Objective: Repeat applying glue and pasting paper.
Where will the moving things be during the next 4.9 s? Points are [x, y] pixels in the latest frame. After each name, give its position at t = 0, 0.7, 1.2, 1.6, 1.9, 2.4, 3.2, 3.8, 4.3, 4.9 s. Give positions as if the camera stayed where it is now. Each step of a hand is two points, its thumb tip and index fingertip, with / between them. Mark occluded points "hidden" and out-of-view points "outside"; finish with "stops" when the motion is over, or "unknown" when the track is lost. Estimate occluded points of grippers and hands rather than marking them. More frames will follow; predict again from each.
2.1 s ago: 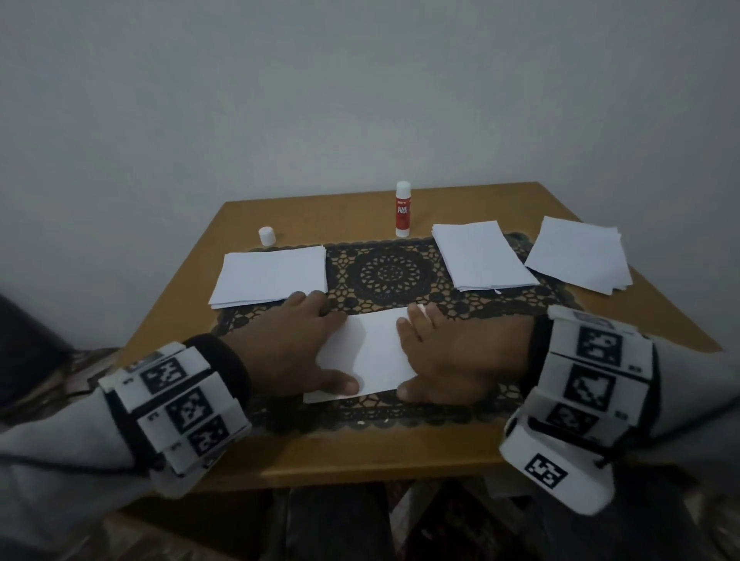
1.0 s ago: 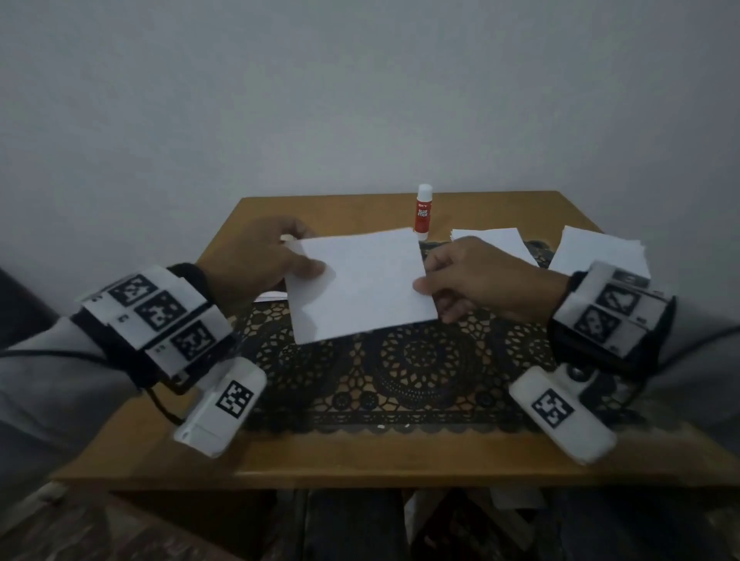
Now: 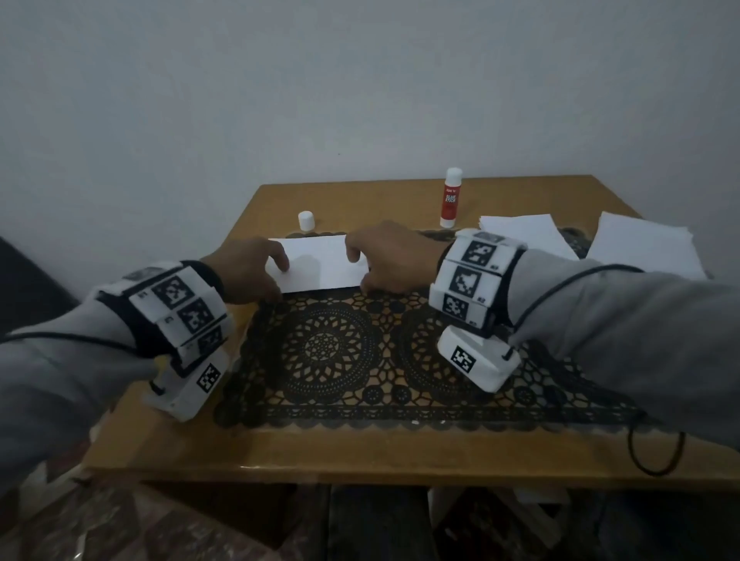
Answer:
white paper sheet: [526, 235] [526, 235] [526, 235] [552, 253] [557, 246] [554, 248] [441, 357] stops
red and white glue stick: [451, 198] [451, 198] [451, 198] [451, 198] [451, 198] [451, 198] [451, 198] [452, 197] [456, 190] [433, 238]
left hand: [284, 293]/[287, 264] [433, 263]/[438, 248] [533, 279]/[520, 256] [530, 273]/[528, 266] [524, 257]/[524, 262] [514, 265]/[506, 269] [368, 314]/[388, 324] [392, 341]/[387, 336] [394, 349]/[389, 336] [384, 336]/[388, 328]
right hand: [360, 283]/[352, 254] [538, 239]/[540, 240] [554, 227]/[554, 237] [558, 232]/[554, 238] [562, 230]/[556, 238] [565, 229]/[560, 235] [560, 234]/[558, 241] [440, 209]/[457, 201] [443, 200]/[461, 198] [421, 229]/[429, 229]

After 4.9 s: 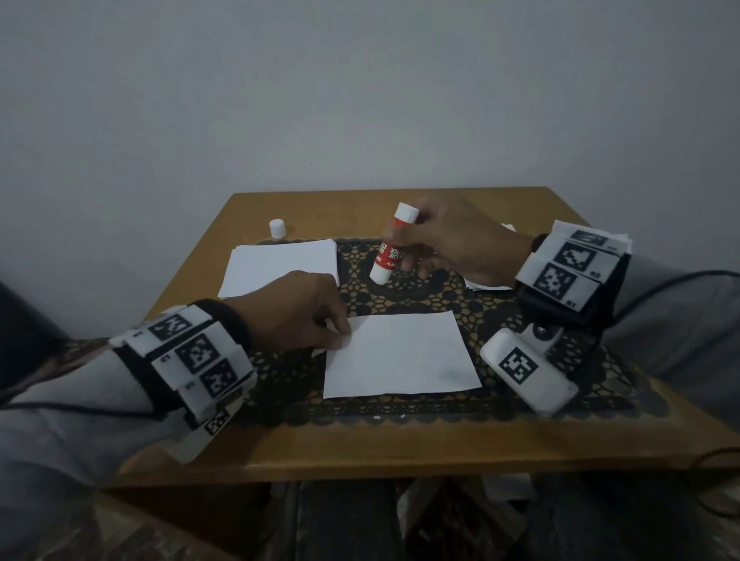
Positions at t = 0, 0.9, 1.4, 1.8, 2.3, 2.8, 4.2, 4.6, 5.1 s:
white paper sheet: [399, 354] [399, 354] [399, 354] [399, 357] [398, 356] [398, 356] [401, 357] [399, 362] [400, 372]
red and white glue stick: [393, 244] [397, 263] [358, 285] [354, 295] [425, 294] [456, 292] [474, 347] [495, 269] [489, 293]
left hand: [348, 338]/[353, 330] [350, 337]/[355, 330] [346, 344]/[334, 301] [345, 344]/[333, 302] [345, 347]/[343, 308] [340, 346]/[393, 325] [379, 373]/[397, 307] [373, 376]/[407, 293] [397, 348]/[414, 310]
right hand: [382, 235]/[390, 236] [379, 244]/[404, 236] [341, 276]/[356, 264] [337, 291]/[341, 278] [408, 289]/[410, 282] [438, 283]/[444, 281] [450, 335]/[456, 335] [483, 263]/[487, 256] [475, 291]/[481, 279]

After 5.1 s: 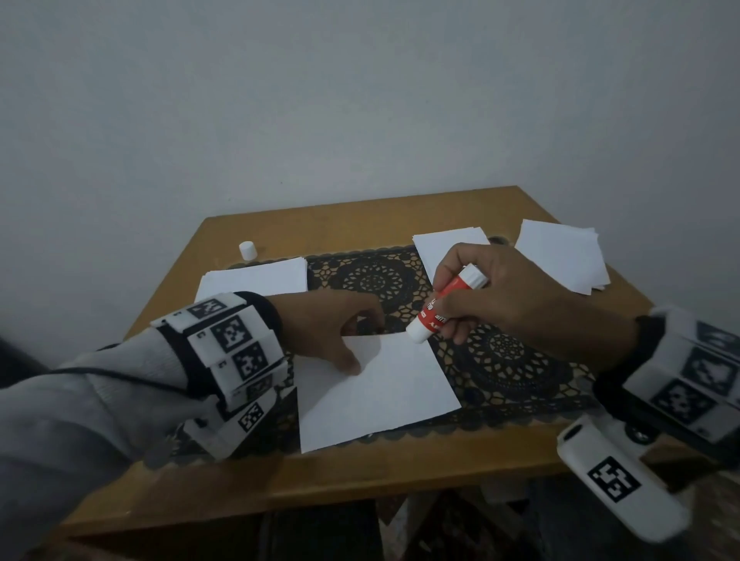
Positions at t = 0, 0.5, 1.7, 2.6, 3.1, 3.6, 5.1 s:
white paper sheet: [370, 387] [357, 356] [361, 369] [362, 361] [375, 355] [373, 355] [382, 353]
red and white glue stick: [445, 303] [439, 292] [377, 337] [440, 268] [410, 297] [407, 318] [394, 207]
left hand: [365, 364]/[382, 323] [340, 329]/[372, 314] [359, 356]/[361, 330] [334, 339]/[366, 326] [341, 360]/[359, 330] [354, 366]/[373, 322] [356, 360]/[375, 322]
right hand: [431, 302]/[436, 290] [426, 291]/[431, 278] [371, 335]/[373, 319] [432, 257]/[438, 257] [403, 289]/[406, 281] [398, 309]/[402, 301] [402, 221]/[411, 206]

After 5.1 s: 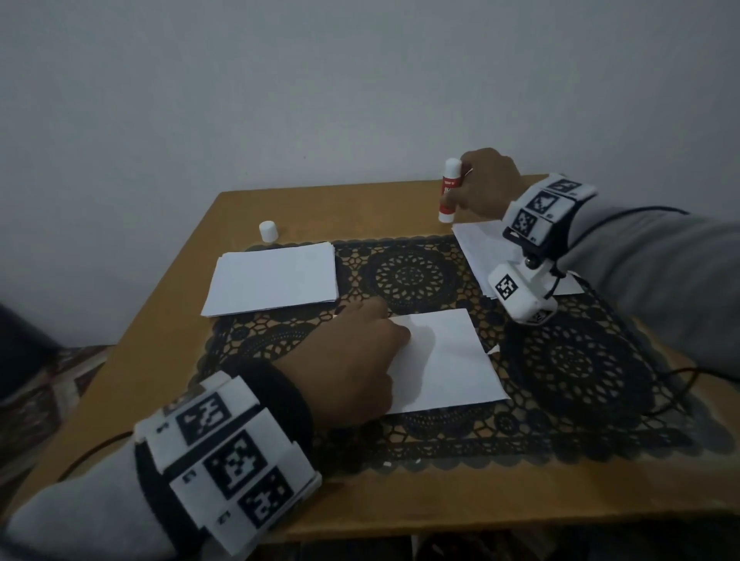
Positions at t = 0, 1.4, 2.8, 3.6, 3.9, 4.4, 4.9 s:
left hand: [397, 367]/[417, 323] [397, 364]/[411, 333] [404, 357]/[413, 332] stops
right hand: [443, 208]/[454, 191] [608, 286]/[610, 266] [572, 275]/[571, 267] [569, 266]/[559, 252] [566, 270]/[551, 258] [572, 271]/[549, 259] [584, 272]/[569, 248]

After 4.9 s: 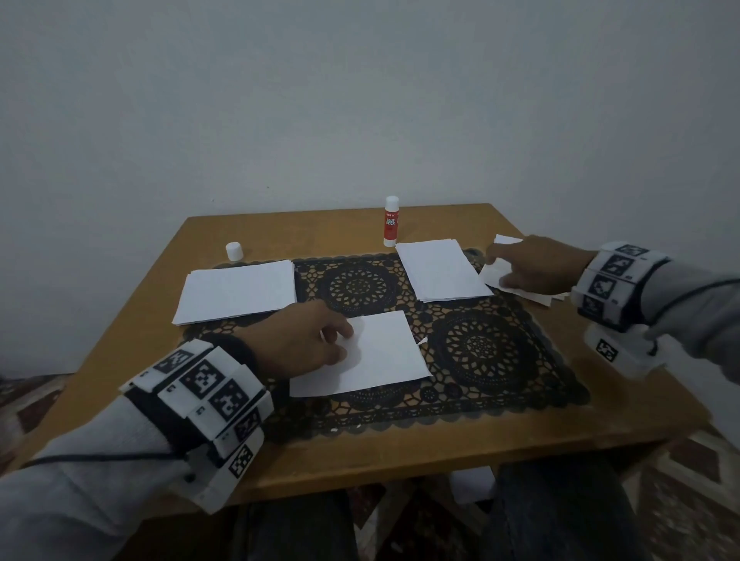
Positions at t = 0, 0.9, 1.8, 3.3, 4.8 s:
white paper sheet: [517, 270] [522, 267] [454, 224] [364, 354] [361, 352]
left hand: [350, 344]/[359, 328] [350, 344]/[359, 328] [350, 289]/[356, 299] [309, 351]/[288, 358] [321, 373]/[326, 330]
right hand: [496, 279]/[486, 262] [516, 293]/[506, 272] [455, 216]/[469, 223] [404, 341]/[431, 337] [354, 429]/[351, 357]

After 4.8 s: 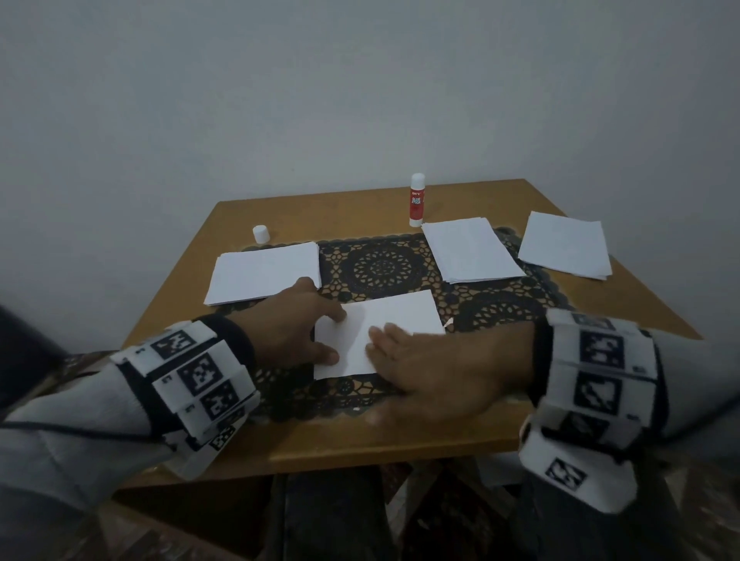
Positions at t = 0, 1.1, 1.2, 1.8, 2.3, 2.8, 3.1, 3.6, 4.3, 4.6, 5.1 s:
white paper sheet: [379, 332] [382, 335] [380, 334] [382, 336] [383, 336] [384, 334] [391, 335] [387, 336] [385, 346] [384, 344] [309, 282]
left hand: [344, 354]/[349, 311] [374, 416]/[356, 335] [397, 465]/[381, 365] [362, 398]/[338, 325] [380, 388]/[349, 323] [382, 363]/[386, 316] [393, 348]/[391, 301] [388, 372]/[384, 327] [344, 332]/[343, 322] [322, 317]/[337, 304] [248, 256]/[256, 238]
right hand: [375, 409]/[374, 338] [416, 348]/[410, 293] [416, 348]/[409, 293] [421, 348]/[409, 292] [422, 349]/[408, 293] [409, 357]/[404, 294] [411, 356]/[401, 292] [409, 364]/[397, 301] [423, 318]/[423, 318] [419, 314]/[420, 310] [359, 274]/[367, 275]

